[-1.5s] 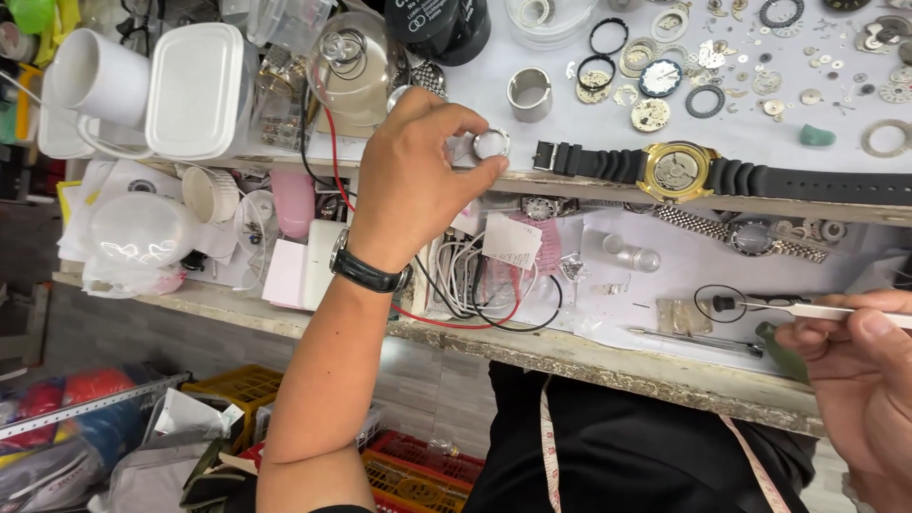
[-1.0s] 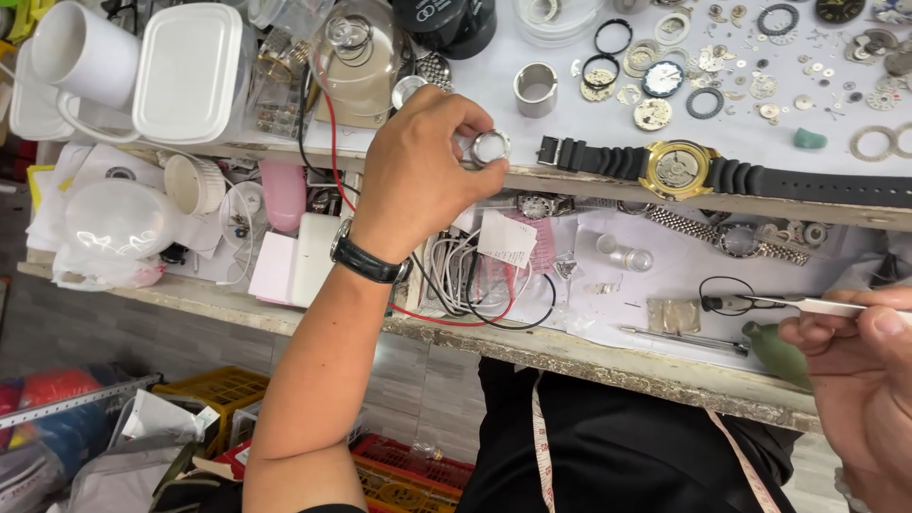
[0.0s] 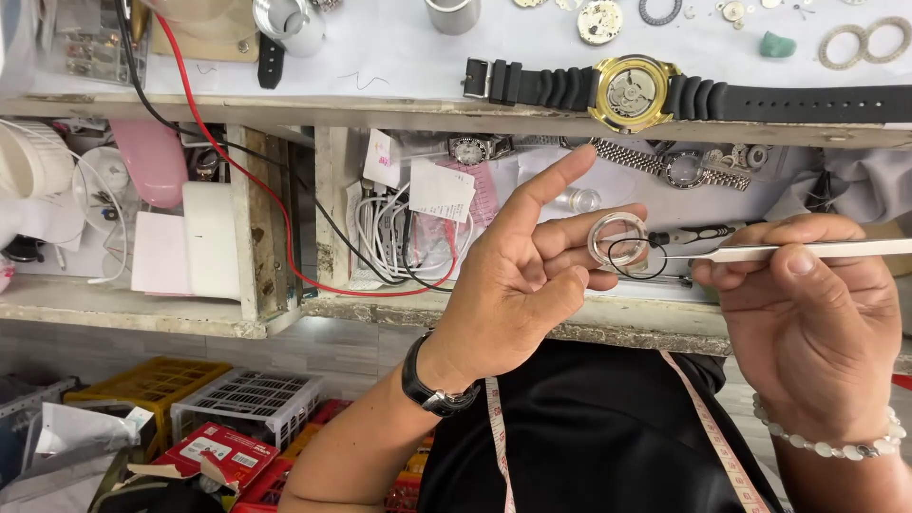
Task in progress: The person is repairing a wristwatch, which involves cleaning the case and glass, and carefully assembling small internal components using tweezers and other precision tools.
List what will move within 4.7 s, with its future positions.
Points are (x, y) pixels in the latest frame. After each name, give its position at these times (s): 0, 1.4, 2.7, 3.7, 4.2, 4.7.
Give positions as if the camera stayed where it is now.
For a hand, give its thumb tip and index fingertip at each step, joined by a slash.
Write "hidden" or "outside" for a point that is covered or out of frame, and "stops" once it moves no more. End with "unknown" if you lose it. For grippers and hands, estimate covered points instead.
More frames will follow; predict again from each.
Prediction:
round steel watch case back with glass window: (618, 239) (634, 246) (662, 261) (636, 219) (651, 230) (655, 231)
steel tweezers: (805, 249) (801, 300) (771, 252) (803, 276) (812, 322) (822, 329)
left hand: (594, 268)/(584, 155) (612, 257)/(633, 190) (646, 266)/(670, 241) (625, 239)/(621, 188) (646, 262)/(634, 197) (651, 264)/(639, 198)
right hand: (790, 258)/(775, 251) (804, 310)/(821, 297) (678, 259)/(683, 262) (735, 277)/(778, 256) (752, 302)/(760, 287) (757, 301)/(759, 291)

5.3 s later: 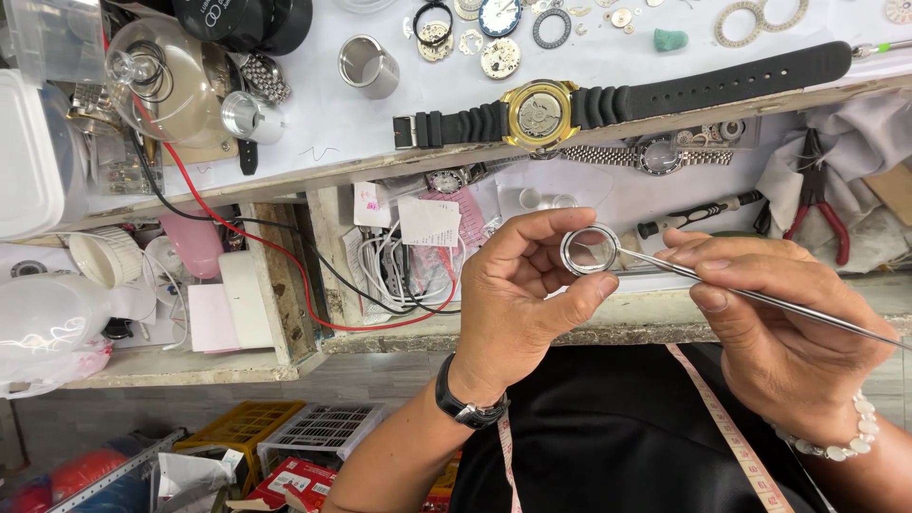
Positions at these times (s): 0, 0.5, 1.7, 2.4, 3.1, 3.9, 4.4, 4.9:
round steel watch case back with glass window: (589, 249) (588, 243) (603, 265) (606, 270) (585, 252) (592, 255) (585, 252) (580, 234)
steel tweezers: (767, 299) (765, 308) (780, 284) (781, 265) (769, 281) (775, 259) (767, 270) (752, 306)
left hand: (609, 282)/(588, 220) (610, 279)/(588, 210) (609, 297)/(614, 226) (638, 320)/(605, 225) (603, 290)/(595, 200) (583, 286)/(605, 211) (552, 260)/(596, 210) (566, 269)/(582, 193)
right hand: (703, 285)/(705, 268) (703, 296)/(705, 282) (713, 278)/(716, 265) (709, 260)/(709, 256) (709, 275)/(709, 268) (717, 265)/(715, 253) (714, 281)/(718, 263) (694, 302)/(694, 281)

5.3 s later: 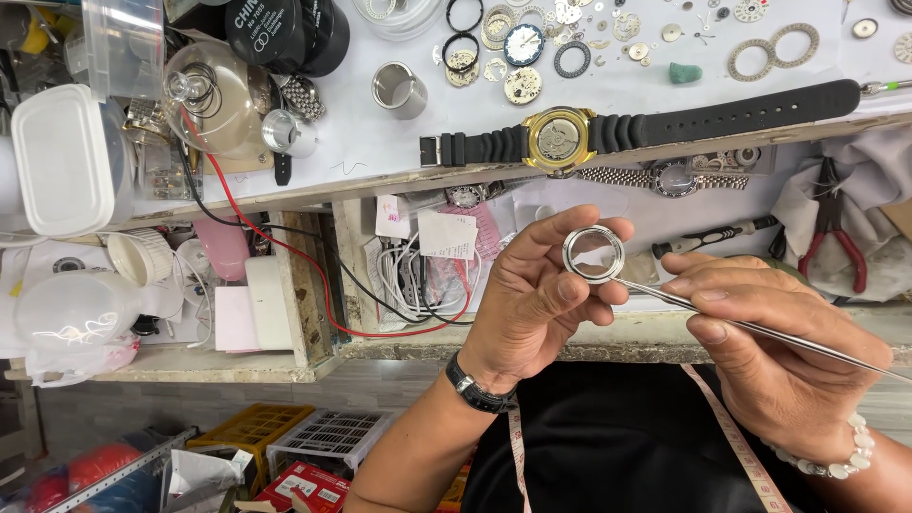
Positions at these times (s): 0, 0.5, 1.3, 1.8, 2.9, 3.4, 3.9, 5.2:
round steel watch case back with glass window: (593, 254) (594, 253) (588, 257) (589, 255) (587, 266) (587, 265) (588, 268) (597, 301)
steel tweezers: (762, 329) (766, 327) (760, 321) (756, 334) (766, 324) (765, 319) (766, 308) (767, 260)
left hand: (580, 286)/(593, 216) (581, 284)/(595, 216) (572, 281)/(588, 224) (575, 283)/(587, 223) (555, 277)/(597, 228) (550, 259)/(595, 229) (550, 252)/(604, 233) (584, 272)/(615, 285)
right hand: (701, 322)/(702, 302) (703, 319)/(703, 299) (702, 311)/(700, 292) (688, 319)/(691, 306) (706, 312)/(706, 297) (704, 306)/(709, 292) (710, 301)/(709, 290) (718, 273)/(711, 263)

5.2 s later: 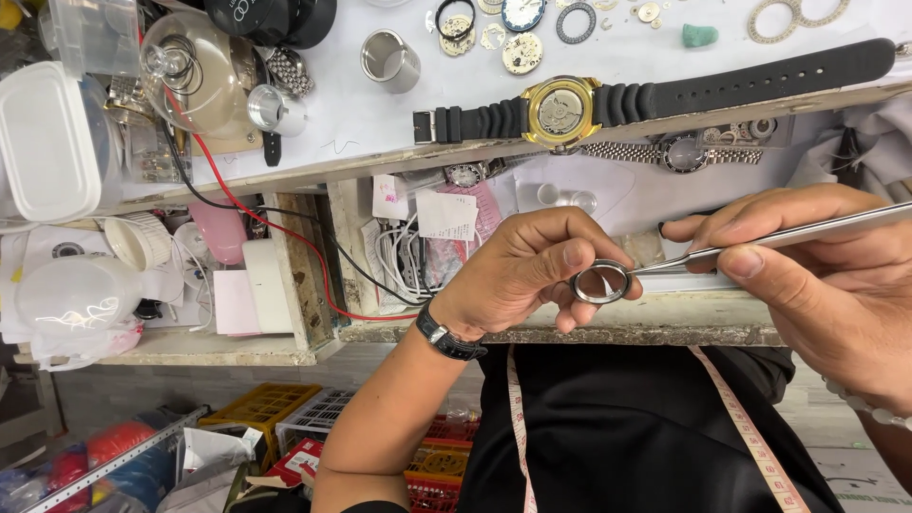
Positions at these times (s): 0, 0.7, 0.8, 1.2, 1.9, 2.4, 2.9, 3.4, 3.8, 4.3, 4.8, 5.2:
round steel watch case back with glass window: (600, 282) (601, 270) (602, 270) (603, 274) (589, 196) (585, 216) (590, 214) (596, 217) (595, 217) (592, 212) (597, 211) (600, 214)
steel tweezers: (784, 238) (788, 243) (789, 243) (790, 238) (789, 308) (785, 321) (783, 322) (784, 342) (772, 357) (758, 366) (751, 376) (738, 379)
left hand: (587, 252)/(620, 265) (583, 239)/(621, 252) (584, 240)/(619, 254) (587, 246)/(626, 256) (561, 215)/(588, 153) (545, 219)/(595, 178) (556, 225)/(593, 179) (570, 235)/(588, 187) (574, 238)/(583, 186) (579, 240)/(579, 184) (584, 243)/(580, 185) (587, 246)/(584, 185)
right hand: (730, 252)/(723, 241) (728, 258)/(726, 249) (726, 255)/(727, 248) (730, 252)/(728, 240) (740, 298)/(734, 268) (706, 291)/(704, 268) (702, 287)/(698, 269) (697, 287)/(699, 277) (689, 291)/(694, 285) (680, 304)/(683, 291) (673, 318)/(675, 301) (656, 321)/(660, 302)

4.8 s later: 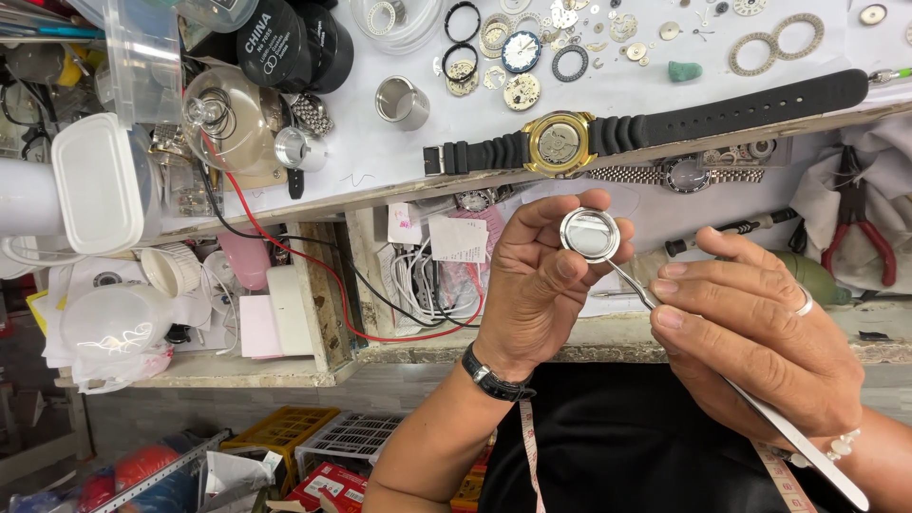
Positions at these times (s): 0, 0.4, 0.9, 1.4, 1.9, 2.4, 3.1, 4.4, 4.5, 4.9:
round steel watch case back with glass window: (590, 234) (593, 236) (590, 227) (585, 229) (581, 227) (580, 232) (577, 234) (580, 240) (583, 243) (576, 248)
steel tweezers: (738, 388) (724, 390) (720, 383) (718, 384) (711, 382) (709, 390) (703, 393) (707, 393) (706, 391) (726, 400)
left hand: (579, 264)/(573, 210) (581, 266)/(578, 210) (561, 237)/(572, 198) (563, 246)/(568, 197) (566, 252)/(559, 205) (565, 260)/(555, 210) (552, 251)/(553, 208) (572, 271)/(553, 218) (573, 274)/(556, 221) (569, 280)/(548, 228)
right hand: (664, 333)/(663, 317) (647, 337)/(647, 318) (645, 322)/(649, 311) (644, 324)/(646, 311) (640, 321)/(639, 310) (639, 331)/(634, 315) (630, 331)/(626, 317) (634, 335)/(626, 320) (628, 333)/(624, 319) (650, 361)/(648, 333)

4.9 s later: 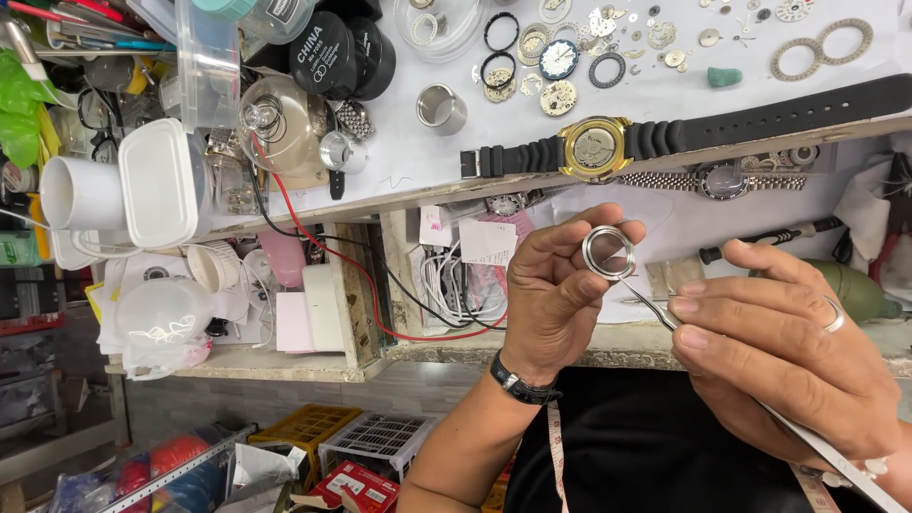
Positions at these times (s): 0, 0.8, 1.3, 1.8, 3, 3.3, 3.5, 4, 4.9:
round steel watch case back with glass window: (608, 252) (608, 256) (570, 226) (587, 243) (573, 288) (502, 286) (547, 291) (692, 269) (880, 220)
steel tweezers: (762, 405) (749, 409) (794, 352) (814, 329) hidden hidden hidden hidden hidden
light grey cleaning cloth: (881, 202) (881, 202) (881, 202) (881, 202) (881, 202) (881, 202) (875, 173) outside outside
left hand: (601, 283)/(582, 232) (599, 283)/(585, 233) (546, 239)/(557, 203) (563, 263)/(569, 216) (554, 307)/(565, 257) (486, 307)/(489, 259) (536, 311)/(540, 261) (682, 286)/(699, 241) (865, 226)/(884, 192)
right hand: (684, 364)/(682, 335) (664, 348)/(660, 333) (753, 351)/(752, 318) (784, 328)/(764, 305) unknown

